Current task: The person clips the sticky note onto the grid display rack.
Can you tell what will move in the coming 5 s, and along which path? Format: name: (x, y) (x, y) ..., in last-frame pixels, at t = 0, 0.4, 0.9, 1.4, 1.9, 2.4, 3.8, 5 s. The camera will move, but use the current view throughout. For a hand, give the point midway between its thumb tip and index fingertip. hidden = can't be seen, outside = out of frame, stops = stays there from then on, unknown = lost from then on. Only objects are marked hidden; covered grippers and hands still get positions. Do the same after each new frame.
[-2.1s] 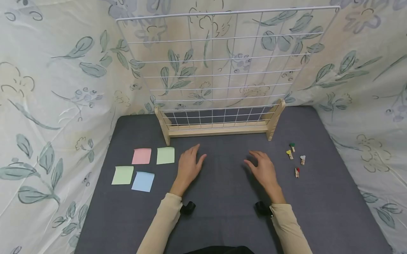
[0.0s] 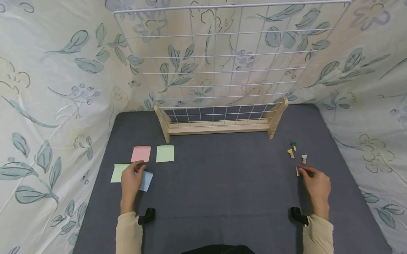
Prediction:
blue sticky note: (146, 181) (146, 181) (142, 178) (144, 180) (153, 173) (170, 165) (177, 133) (172, 105)
red heart clothespin: (298, 171) (298, 171) (297, 171) (299, 171) (297, 170) (281, 163) (238, 118) (210, 76)
left hand: (144, 164) (142, 169) (134, 171) (134, 172) (142, 169) (161, 159) (169, 123) (161, 91)
right hand: (304, 169) (302, 169) (303, 167) (300, 171) (297, 169) (281, 163) (237, 116) (209, 72)

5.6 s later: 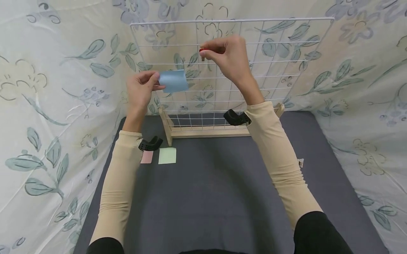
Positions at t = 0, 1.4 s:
blue sticky note: (173, 81) (165, 46)
red heart clothespin: (202, 54) (162, 18)
left hand: (161, 72) (150, 31)
right hand: (201, 49) (159, 6)

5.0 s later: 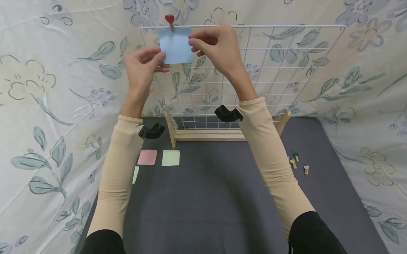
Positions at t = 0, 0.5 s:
left hand: (166, 50) (168, 69)
right hand: (191, 38) (205, 62)

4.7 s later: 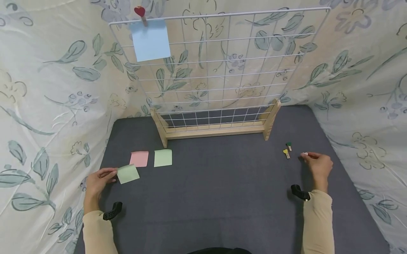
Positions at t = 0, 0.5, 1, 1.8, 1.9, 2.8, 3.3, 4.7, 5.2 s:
light green sticky note: (128, 174) (133, 168) (144, 157) (166, 146) (169, 145) (186, 134) (194, 125) (200, 90) (205, 80)
white heart clothespin: (304, 155) (301, 148) (287, 139) (262, 130) (259, 129) (244, 122) (236, 116) (229, 73) (230, 58)
left hand: (117, 171) (123, 166) (135, 156) (157, 144) (160, 142) (178, 130) (186, 120) (191, 82) (192, 68)
right hand: (308, 154) (304, 146) (288, 136) (264, 127) (261, 125) (245, 118) (237, 112) (229, 66) (231, 51)

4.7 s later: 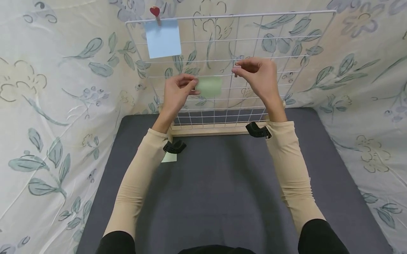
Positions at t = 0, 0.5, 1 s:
light green sticky note: (209, 87) (213, 77) (206, 51)
white heart clothespin: (237, 71) (238, 56) (239, 42)
left hand: (199, 80) (201, 66) (191, 39)
right hand: (236, 65) (239, 50) (239, 35)

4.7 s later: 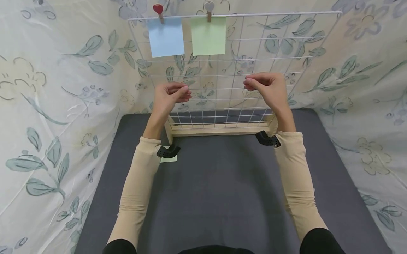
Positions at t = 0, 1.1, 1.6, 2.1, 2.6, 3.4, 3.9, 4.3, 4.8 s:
pink sticky note: hidden (150, 154) (150, 154) (150, 154) (147, 154) (149, 151) (159, 146) (179, 146) (197, 144)
yellow heart clothespin: hidden (291, 155) (291, 155) (287, 154) (286, 154) (282, 153) (271, 150) (260, 147) (255, 138)
left hand: (189, 87) (161, 138) (144, 151) (135, 150) (137, 148) (139, 150) (151, 145) (171, 142) (189, 137)
right hand: (248, 79) (289, 129) (298, 148) (292, 152) (290, 155) (285, 153) (272, 150) (261, 147) (255, 136)

